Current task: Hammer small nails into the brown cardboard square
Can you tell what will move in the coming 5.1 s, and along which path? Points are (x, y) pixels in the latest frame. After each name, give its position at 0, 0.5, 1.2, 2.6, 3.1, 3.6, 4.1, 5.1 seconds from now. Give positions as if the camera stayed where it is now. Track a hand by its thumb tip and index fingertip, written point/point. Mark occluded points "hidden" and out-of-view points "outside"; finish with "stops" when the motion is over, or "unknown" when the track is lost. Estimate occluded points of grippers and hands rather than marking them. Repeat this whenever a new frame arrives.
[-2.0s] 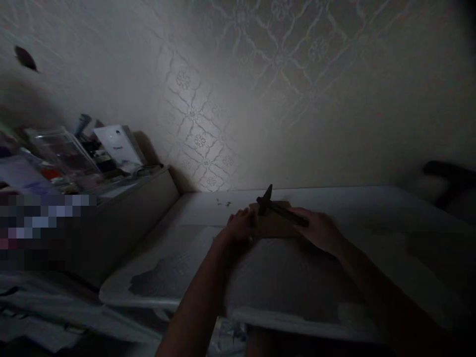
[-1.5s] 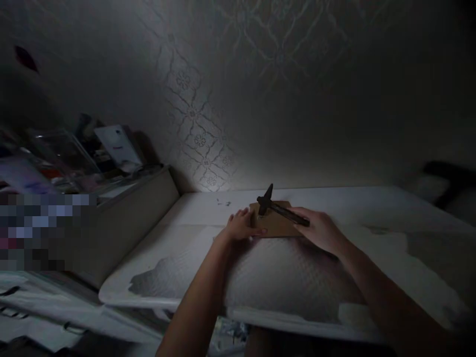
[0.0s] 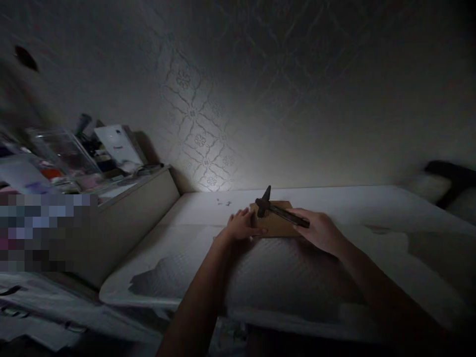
dark hammer: (299, 220) (298, 220) (298, 220) (328, 214) (327, 214) (332, 222) stops
left hand: (267, 233)/(256, 211) (267, 232)/(257, 211) (267, 233)/(257, 212) (268, 236)/(258, 213) (269, 236)/(257, 213) (267, 236)/(257, 213) (267, 229)/(256, 214) (222, 209)/(221, 209)
right hand: (297, 226)/(283, 212) (296, 226)/(283, 212) (296, 226)/(282, 212) (328, 218)/(326, 212) (321, 210)/(320, 204) unknown

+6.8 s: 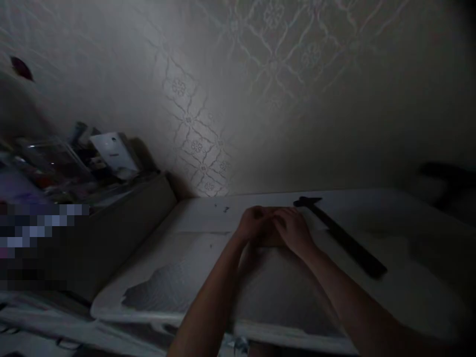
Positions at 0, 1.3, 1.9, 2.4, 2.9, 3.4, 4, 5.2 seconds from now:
dark hammer: (332, 226) (332, 226) (333, 227) (332, 225) (307, 212) (304, 218) stops
small metal nail: (265, 215) (261, 222) (260, 220) (261, 218) (260, 221) stops
left hand: (270, 216)/(269, 218) (264, 223)/(265, 225) (264, 218)/(261, 227) (261, 214)/(264, 223) (257, 207)/(261, 214) (256, 205)/(260, 215) (254, 207)/(260, 214) (254, 203)/(260, 216)
right hand: (274, 219)/(270, 219) (277, 218)/(273, 220) (313, 219)/(313, 210) (325, 221)/(323, 208) (304, 215)/(293, 204) (298, 220)/(283, 209) stops

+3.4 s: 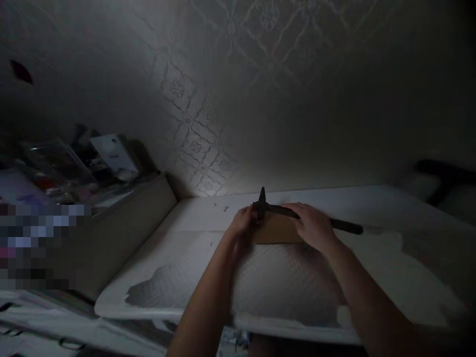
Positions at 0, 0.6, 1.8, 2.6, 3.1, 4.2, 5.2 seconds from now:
left hand: (255, 204)/(259, 214) (253, 206)/(259, 213) (253, 202)/(259, 215) (253, 200)/(258, 219) (252, 200)/(257, 218) (247, 200)/(255, 212) (249, 217)/(250, 213)

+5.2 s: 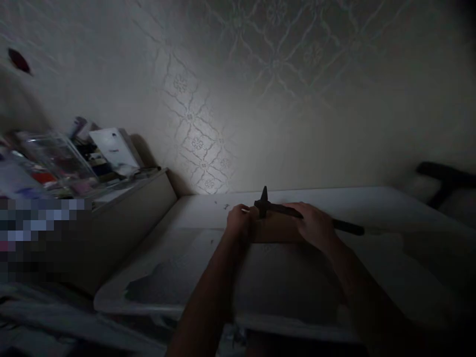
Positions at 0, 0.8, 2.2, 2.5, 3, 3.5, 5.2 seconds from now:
dark hammer: (301, 215) (301, 215) (301, 215) (301, 215) (301, 215) (301, 215) (318, 216)
right hand: (297, 218)/(283, 207) (296, 218)/(282, 208) (297, 219)/(282, 208) (297, 219)/(282, 208) (297, 218)/(282, 208) (297, 219)/(282, 208) (311, 215)/(308, 204)

